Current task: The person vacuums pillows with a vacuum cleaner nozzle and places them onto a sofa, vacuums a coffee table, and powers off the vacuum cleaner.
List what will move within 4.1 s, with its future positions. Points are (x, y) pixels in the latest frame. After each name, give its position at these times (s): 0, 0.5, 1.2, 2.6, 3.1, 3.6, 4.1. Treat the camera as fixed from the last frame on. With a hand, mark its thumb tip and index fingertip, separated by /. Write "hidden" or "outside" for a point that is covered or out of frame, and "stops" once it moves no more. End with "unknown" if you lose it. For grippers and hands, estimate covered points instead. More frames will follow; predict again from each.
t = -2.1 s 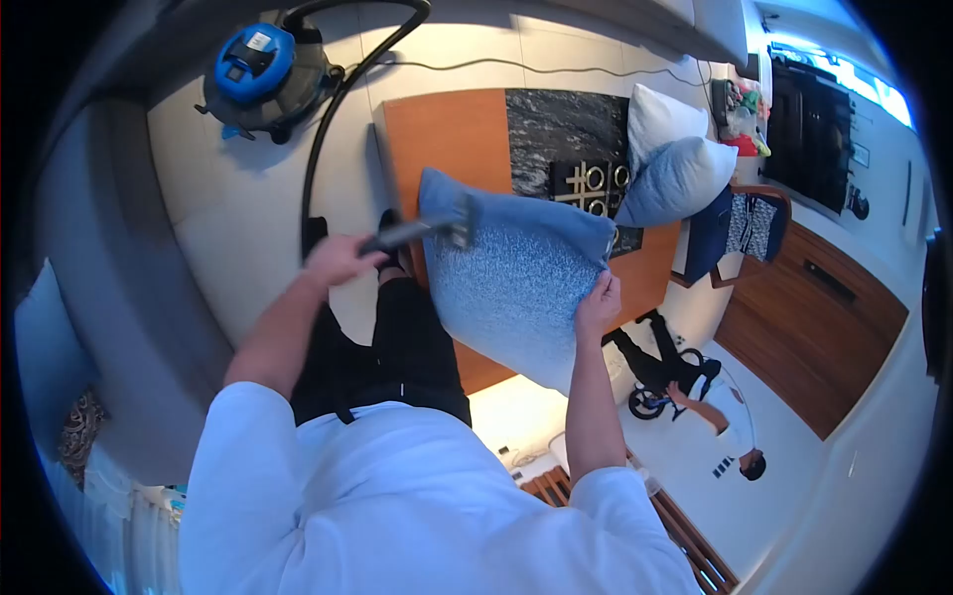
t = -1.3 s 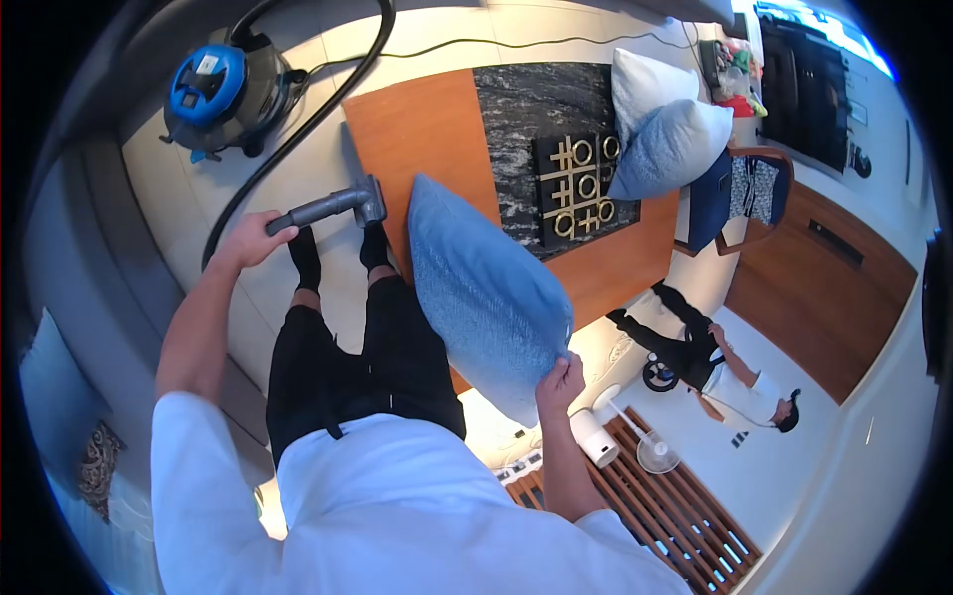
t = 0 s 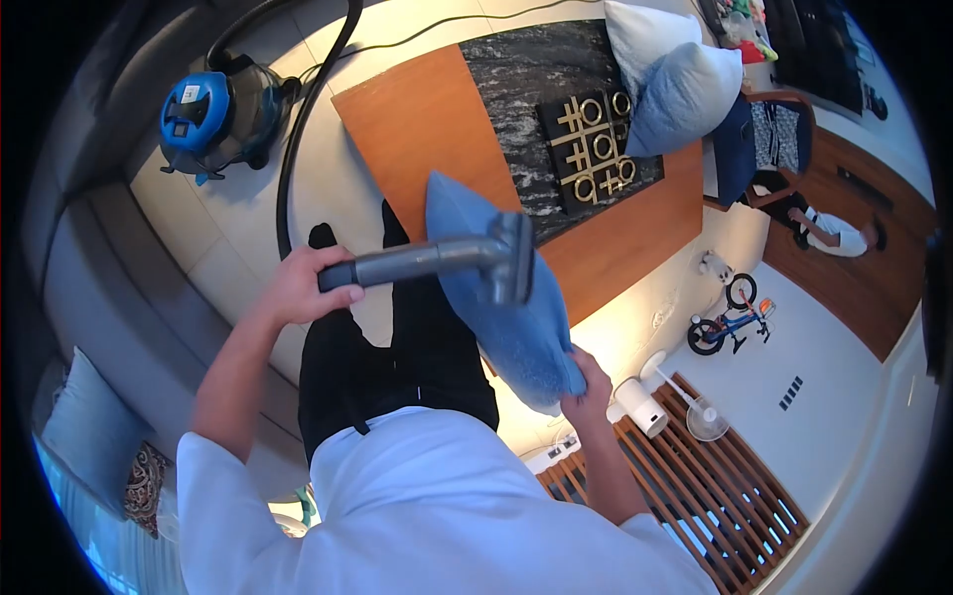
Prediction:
blue and white gradient pillow: (503, 305) (515, 315) (474, 296) (498, 230) (509, 219) (508, 203) (509, 212)
gray vacuum nozzle with black hose: (424, 259) (336, 215) (487, 387) (325, 205) (502, 209) (343, 240) (389, 270)
left hand: (361, 290)/(353, 270) (293, 263)/(282, 250) (407, 405)/(396, 368) (304, 246)/(288, 252) (454, 268)/(446, 249) (325, 287)/(309, 286) (356, 311)/(349, 294)
right hand: (560, 375)/(567, 352) (586, 416)/(598, 402) (571, 402)/(571, 374) (597, 211)/(600, 207) (608, 176)/(601, 173) (603, 169)/(596, 162) (595, 172)/(589, 168)

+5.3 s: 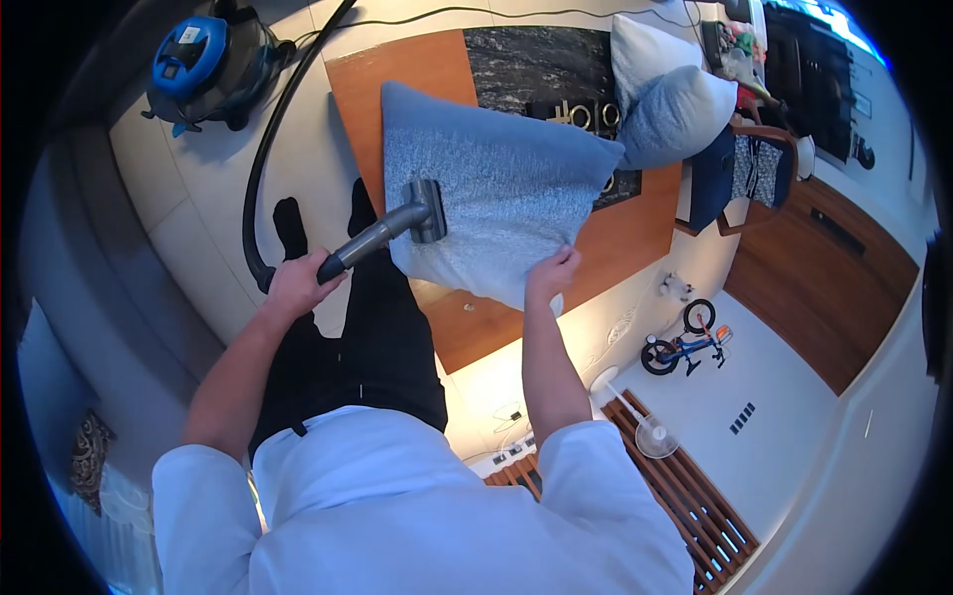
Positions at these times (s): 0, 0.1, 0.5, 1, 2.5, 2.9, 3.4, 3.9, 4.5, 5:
blue and white gradient pillow: (488, 196) (495, 195) (506, 189) (493, 207) (493, 198) (500, 200) (493, 212) (462, 214) (426, 174) (423, 192)
gray vacuum nozzle with black hose: (380, 234) (348, 240) (479, 275) (273, 235) (336, 284) (277, 248) (329, 210) (394, 220) (252, 275) (325, 284)
left hand: (341, 278)/(324, 268) (316, 280)/(300, 271) (416, 324)/(399, 298) (247, 298)/(231, 288) (287, 317)/(279, 306) (258, 299)/(241, 287) (302, 246)/(289, 231) (343, 316)/(319, 292) (231, 344)/(215, 331) (293, 339)/(275, 324)
right hand: (565, 246)/(565, 249) (587, 240)/(580, 244) (597, 239)/(579, 239) (601, 226)/(567, 202) (563, 240)/(540, 238) (577, 236)/(553, 233) (565, 258)/(551, 261) (539, 216)/(524, 221) (525, 182)/(509, 187) (407, 301)/(442, 288)

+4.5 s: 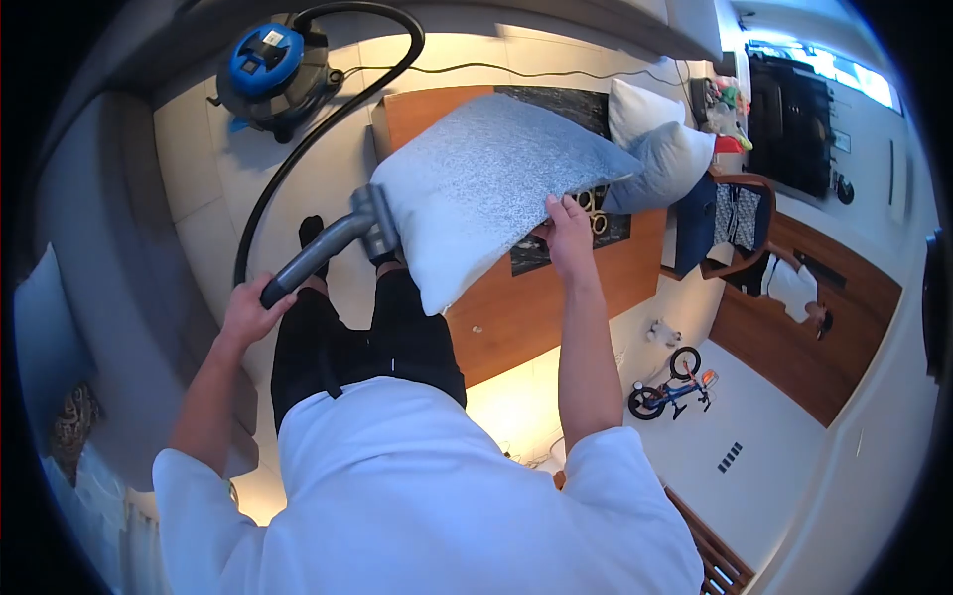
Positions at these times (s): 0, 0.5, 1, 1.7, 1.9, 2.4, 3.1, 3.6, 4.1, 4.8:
blue and white gradient pillow: (484, 186) (475, 204) (491, 208) (497, 248) (511, 264) (560, 223) (592, 125) outside hidden hidden
gray vacuum nozzle with black hose: (325, 247) (394, 259) (447, 304) (476, 295) (305, 260) (378, 266) (197, 224) (140, 182) (158, 119) (163, 103)
left hand: (293, 301)/(276, 291) (359, 299)/(339, 289) (381, 338)/(363, 307) (392, 341)/(374, 307) (271, 304)/(260, 289) (314, 333)/(291, 305) (193, 287)/(176, 288) (159, 227)/(159, 244) (185, 152)/(182, 182) (213, 83)/(201, 116)
right hand: (551, 197)/(540, 200) (456, 282)/(478, 281) (568, 289)/(561, 272) (611, 311)/(599, 276) (650, 324)/(637, 290) (800, 318)/(783, 302) unknown

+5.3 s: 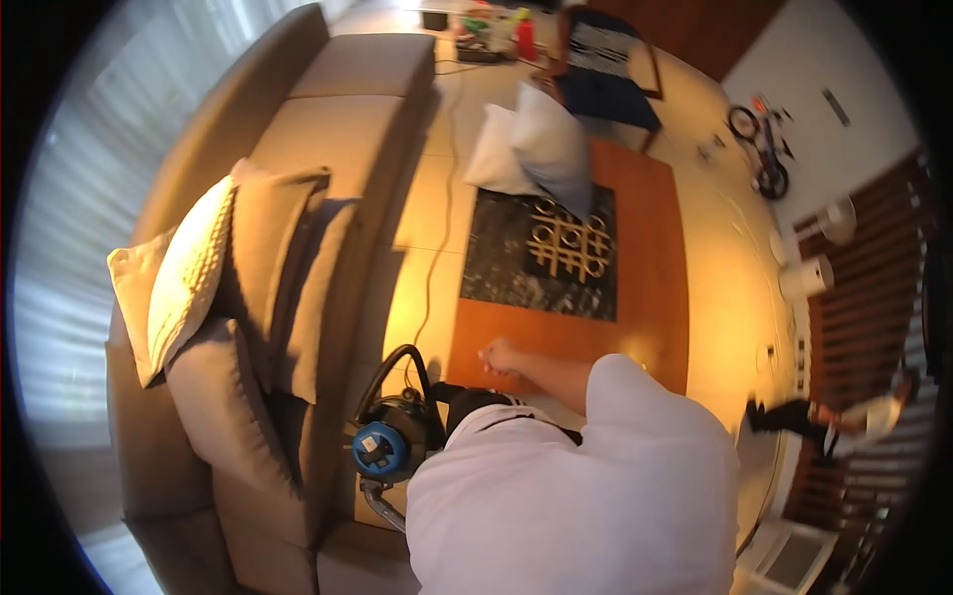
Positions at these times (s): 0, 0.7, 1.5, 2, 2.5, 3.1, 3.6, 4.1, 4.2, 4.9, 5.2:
blue and white gradient pillow: (552, 146) (552, 146) (603, 138) (637, 135) (609, 314) (597, 347) (596, 378) (591, 370) (585, 377) (581, 393) (568, 402)
gray vacuum nozzle with black hose: (384, 509) (444, 480) (455, 465) (464, 453) (462, 455) (485, 498) (483, 473) (512, 445) (546, 422) (491, 421) (482, 443)
left hand: (412, 504)/(416, 514) (473, 500)/(467, 509) unknown
right hand: (476, 350)/(482, 363) (561, 255)/(568, 259) unknown

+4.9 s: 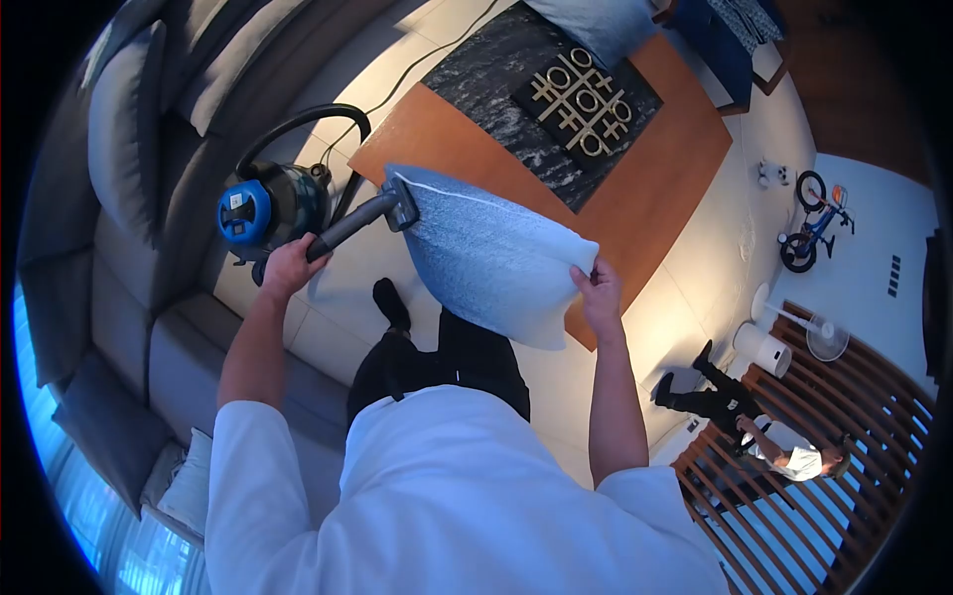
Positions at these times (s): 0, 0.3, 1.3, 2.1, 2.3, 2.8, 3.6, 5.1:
blue and white gradient pillow: (488, 260) (473, 263) (466, 269) (448, 268) (436, 271) (495, 248) (512, 208) (502, 187)
gray vacuum nozzle with black hose: (354, 222) (333, 247) (322, 255) (411, 296) (493, 331) (305, 222) (362, 179) (419, 205)
left hand: (329, 257)/(315, 245) (312, 287)/(295, 282) (300, 309)/(284, 282) (363, 349)/(348, 314) (431, 364)/(423, 326) (306, 269)/(290, 262) (353, 221)/(336, 215) (406, 246)/(385, 235)
right hand: (572, 266)/(574, 258) (559, 273)/(562, 265) (567, 325)/(568, 317) (571, 323)/(571, 318) (573, 315)/(573, 307) (613, 259)/(613, 252) (619, 181)/(616, 182) (562, 169)/(573, 171)

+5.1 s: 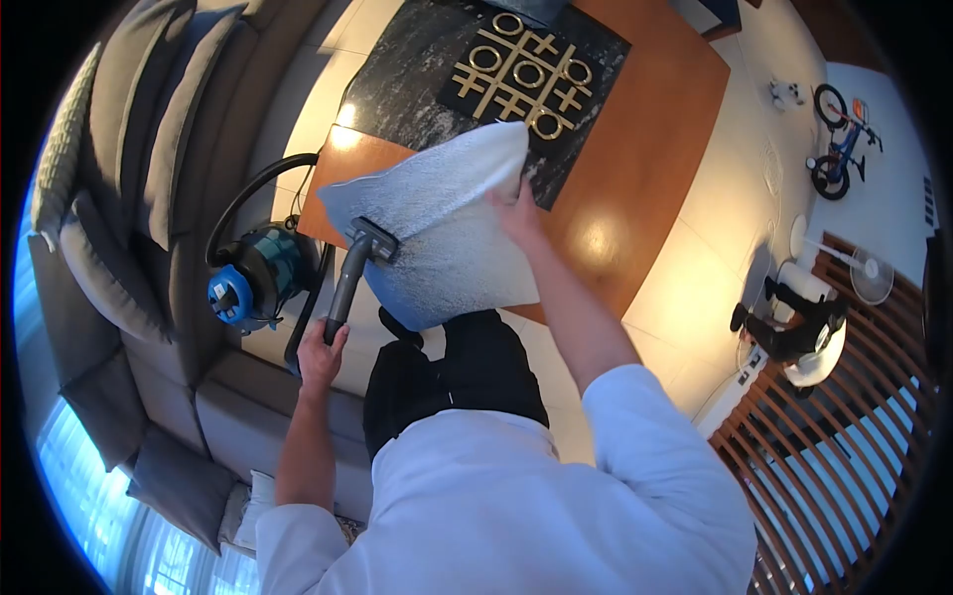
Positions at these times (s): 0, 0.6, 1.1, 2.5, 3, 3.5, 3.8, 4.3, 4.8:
blue and white gradient pillow: (435, 226) (422, 235) (442, 272) (456, 259) (456, 230) (441, 253) (409, 325) (398, 386) (394, 383)
gray vacuum nozzle with black hose: (348, 280) (295, 341) (340, 327) (343, 320) (373, 286) (340, 308) (307, 350) (284, 364) (290, 392)
left hand: (345, 329)/(327, 320) (307, 382)/(300, 382) (342, 363)/(335, 354) (343, 352)/(335, 346) (368, 326)/(361, 323) (335, 346)/(327, 348) (296, 392)/(292, 386) (273, 408)/(270, 394) (282, 418)/(271, 408)
right hand: (497, 184)/(516, 177) (495, 187)/(499, 194) (505, 237)/(505, 231) (530, 235)/(537, 231) (478, 331)/(523, 294) (514, 340)/(509, 328) (512, 373)/(504, 364) (469, 421)/(471, 418) (462, 442)/(470, 443)

